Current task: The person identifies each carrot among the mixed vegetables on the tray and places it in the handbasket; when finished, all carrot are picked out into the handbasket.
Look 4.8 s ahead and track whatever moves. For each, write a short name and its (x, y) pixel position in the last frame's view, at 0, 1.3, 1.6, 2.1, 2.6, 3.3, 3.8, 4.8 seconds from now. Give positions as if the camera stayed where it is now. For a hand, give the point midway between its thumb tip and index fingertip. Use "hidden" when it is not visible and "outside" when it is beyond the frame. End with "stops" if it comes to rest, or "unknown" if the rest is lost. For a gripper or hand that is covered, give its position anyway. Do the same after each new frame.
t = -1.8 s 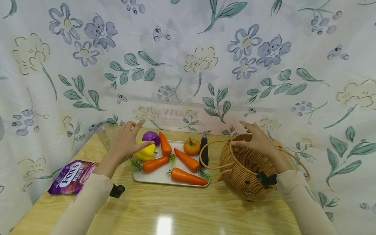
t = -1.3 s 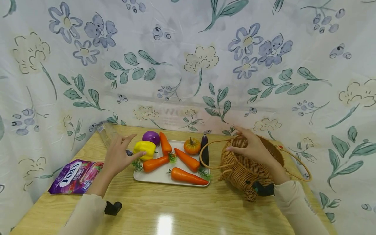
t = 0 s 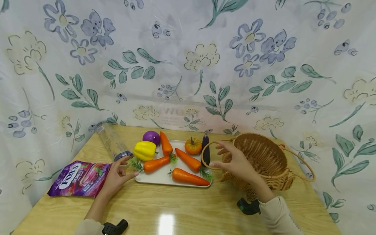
orange carrot with green top: (190, 178) (190, 178) (190, 178) (180, 173) (176, 173) (176, 164) (186, 162) (196, 160)
left hand: (130, 164) (133, 173) stops
right hand: (208, 152) (184, 168) (175, 170) (170, 172) (170, 178) (169, 166) (178, 156) (201, 159)

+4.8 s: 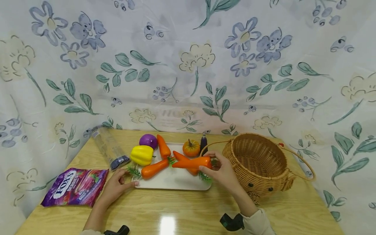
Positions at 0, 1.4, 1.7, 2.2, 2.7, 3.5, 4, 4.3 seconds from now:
orange carrot with green top: (193, 164) (231, 144) (242, 143) (259, 140) (261, 140) (253, 145) (251, 148) (250, 148)
right hand: (198, 162) (238, 141) (250, 140) (267, 137) (268, 137) (258, 139) (253, 144) (251, 145)

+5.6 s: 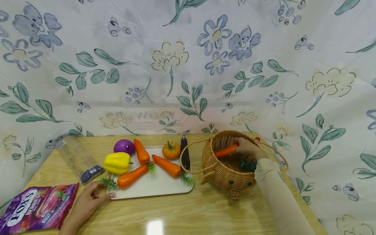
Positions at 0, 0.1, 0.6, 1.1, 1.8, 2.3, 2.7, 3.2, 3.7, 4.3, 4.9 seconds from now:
orange carrot with green top: (227, 151) (227, 152) (229, 160) (227, 162) stops
orange carrot with green top: (132, 176) (132, 176) (132, 176) (132, 176) (132, 176) (132, 176) (132, 175) (132, 175) (134, 176) (142, 176) (152, 174)
right hand: (226, 151) (227, 152) (229, 155) (225, 150) (183, 149) (125, 182) (111, 184) (111, 184) (113, 186) (120, 189) (133, 192)

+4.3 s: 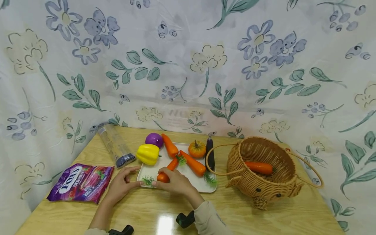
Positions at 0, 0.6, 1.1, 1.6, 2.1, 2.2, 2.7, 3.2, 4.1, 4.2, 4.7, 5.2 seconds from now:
orange carrot with green top: (169, 170) (178, 170) (185, 172) (185, 172) (187, 172) (188, 172) (192, 177) (194, 178) (201, 181) (202, 181) (212, 178) (223, 172)
right hand: (152, 179) (163, 183) (175, 183) (180, 177) (185, 178) (187, 177) (192, 179) (195, 180) (205, 184) (207, 184) (219, 182) (230, 174)

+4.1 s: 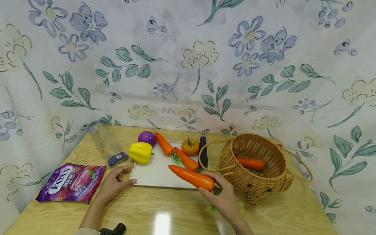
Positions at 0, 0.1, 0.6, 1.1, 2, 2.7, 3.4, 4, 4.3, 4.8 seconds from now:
orange carrot with green top: (193, 178) (195, 178) (206, 175) (218, 167) (233, 154) (247, 144) (261, 141) (261, 144) (256, 145) (250, 148)
right hand: (196, 181) (198, 181) (210, 179) (221, 170) (236, 157) (250, 147) (264, 142) (262, 143) (255, 144) (249, 146)

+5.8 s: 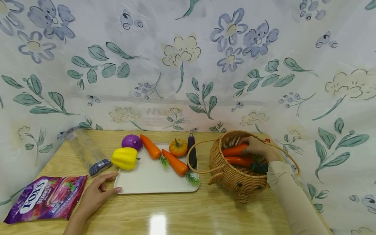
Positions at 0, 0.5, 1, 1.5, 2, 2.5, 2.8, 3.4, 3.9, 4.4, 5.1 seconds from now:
orange carrot with green top: (236, 150) (236, 151) (236, 156) stops
right hand: (235, 150) (236, 152) (234, 153) (232, 149) (224, 146) (183, 142) (164, 144) (148, 147) (146, 150) (146, 151) (152, 150)

